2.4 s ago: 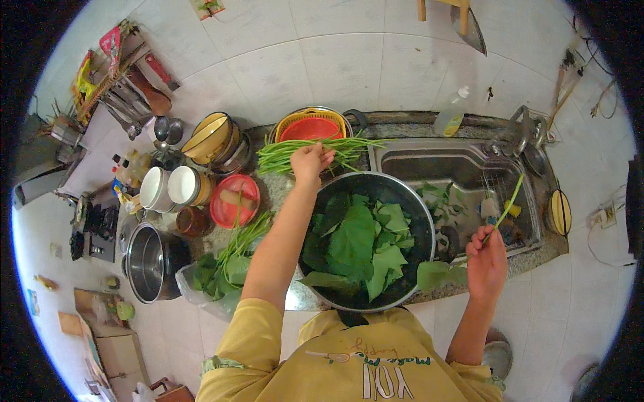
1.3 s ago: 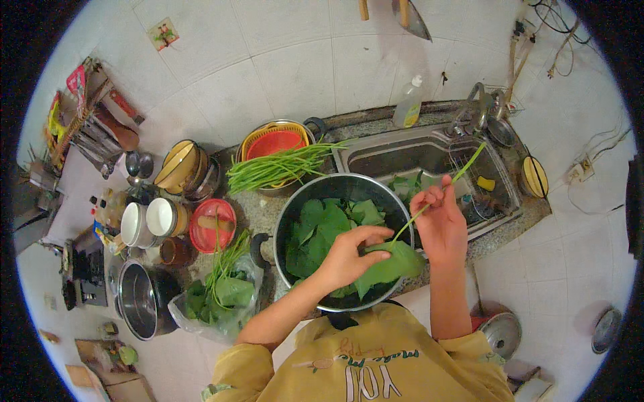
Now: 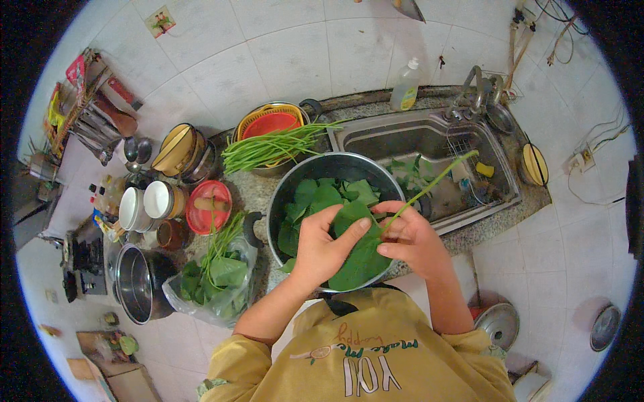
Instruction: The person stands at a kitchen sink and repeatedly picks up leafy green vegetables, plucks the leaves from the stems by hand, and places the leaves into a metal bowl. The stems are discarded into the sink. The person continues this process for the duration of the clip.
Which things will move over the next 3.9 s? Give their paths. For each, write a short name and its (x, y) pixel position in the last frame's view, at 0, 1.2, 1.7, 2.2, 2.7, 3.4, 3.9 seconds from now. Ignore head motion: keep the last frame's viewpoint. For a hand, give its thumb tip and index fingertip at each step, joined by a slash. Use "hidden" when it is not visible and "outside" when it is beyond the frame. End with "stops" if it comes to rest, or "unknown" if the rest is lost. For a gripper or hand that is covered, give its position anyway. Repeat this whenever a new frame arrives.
long green stem with a broad leaf: (402, 209) (405, 210) (407, 209) (408, 213) (418, 217) (410, 211) (403, 211)
left hand: (366, 223)/(363, 216) (363, 224)/(361, 221) (363, 221)/(360, 221) (376, 232)/(373, 227) (372, 229)/(371, 228) (360, 255)/(370, 238) (370, 233)/(362, 221)
right hand: (379, 250)/(376, 210) (381, 247)/(378, 215) (378, 244)/(379, 212) (384, 241)/(383, 227) (383, 225)/(380, 224) (382, 218)/(378, 222) (373, 217)/(372, 216)

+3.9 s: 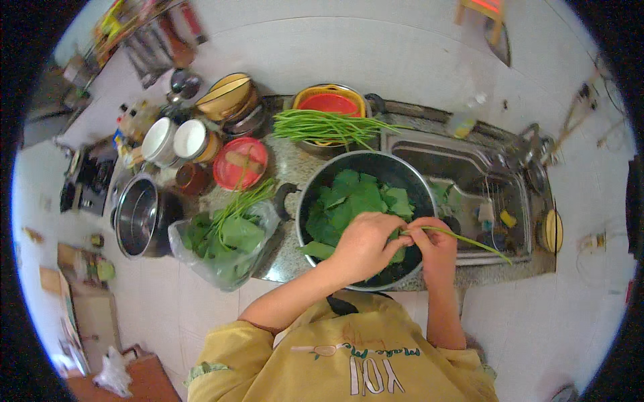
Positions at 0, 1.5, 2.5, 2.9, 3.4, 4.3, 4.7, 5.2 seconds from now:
long green stem with a broad leaf: (443, 232) (452, 238) (464, 232) (402, 237) (337, 106) hidden hidden hidden
left hand: (407, 243)/(402, 229) (396, 262)/(401, 267) (352, 203)/(362, 195) (384, 241)/(403, 225) (305, 109)/(310, 105) (306, 136)/(307, 121) (271, 224)/(269, 214) (242, 217)/(235, 215)
right hand: (413, 228)/(411, 228) (463, 232)/(459, 229) (455, 233)/(450, 229) (406, 246)/(404, 239) (416, 259)/(419, 247) (395, 257)/(394, 249) (350, 247)/(351, 230) (358, 240)/(356, 232)

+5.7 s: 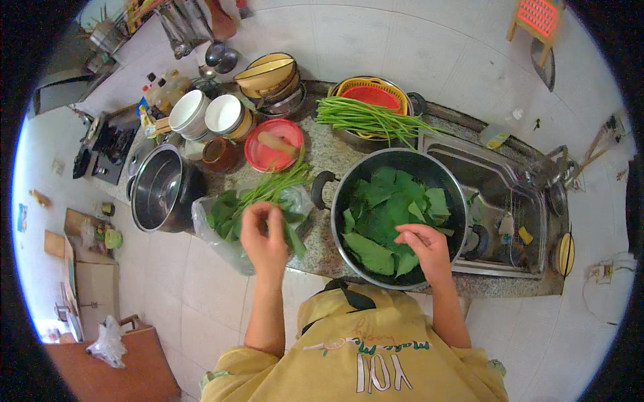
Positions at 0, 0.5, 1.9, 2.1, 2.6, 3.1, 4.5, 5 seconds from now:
long green stem with a broad leaf: (276, 206) (409, 218) (471, 226) (480, 235) (485, 245) (486, 240) (470, 229) (475, 229)
left hand: (275, 210)/(273, 210) (392, 253)/(399, 244) (412, 232)/(419, 236) (420, 236)/(437, 227) (431, 271)/(442, 240) (406, 245)/(406, 243) (393, 230)/(398, 231) (373, 200)/(384, 201)
right hand: (406, 235)/(400, 230) (437, 223)/(426, 227) (454, 240)/(449, 239) (459, 239)/(455, 240) (469, 245)/(466, 248) (481, 238)/(476, 236) (485, 227)/(482, 224) (469, 230)/(469, 226)

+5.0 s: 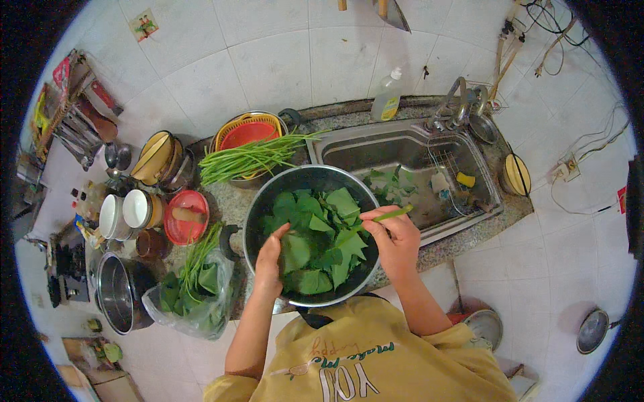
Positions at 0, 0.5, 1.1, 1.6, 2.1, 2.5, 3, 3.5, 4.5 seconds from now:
long green stem with a broad leaf: (374, 219) (332, 231) (334, 256) (279, 284) (292, 282) (301, 292) (323, 254) (323, 253) (239, 142)
left hand: (273, 234)/(289, 228) (316, 238)/(318, 220) (324, 259)/(327, 249) (306, 279)/(307, 273) (335, 296)/(336, 290) (323, 288)/(324, 285) (339, 261)/(343, 253) (283, 244)/(276, 241) (215, 328)/(215, 327)
right hand: (367, 224)/(366, 219) (346, 244)/(347, 231) (318, 271)/(319, 256) (331, 280)/(326, 270) (350, 295)/(345, 298) (370, 285)/(361, 281) (432, 203)/(435, 180) (354, 259)/(342, 247) (246, 141)/(248, 139)

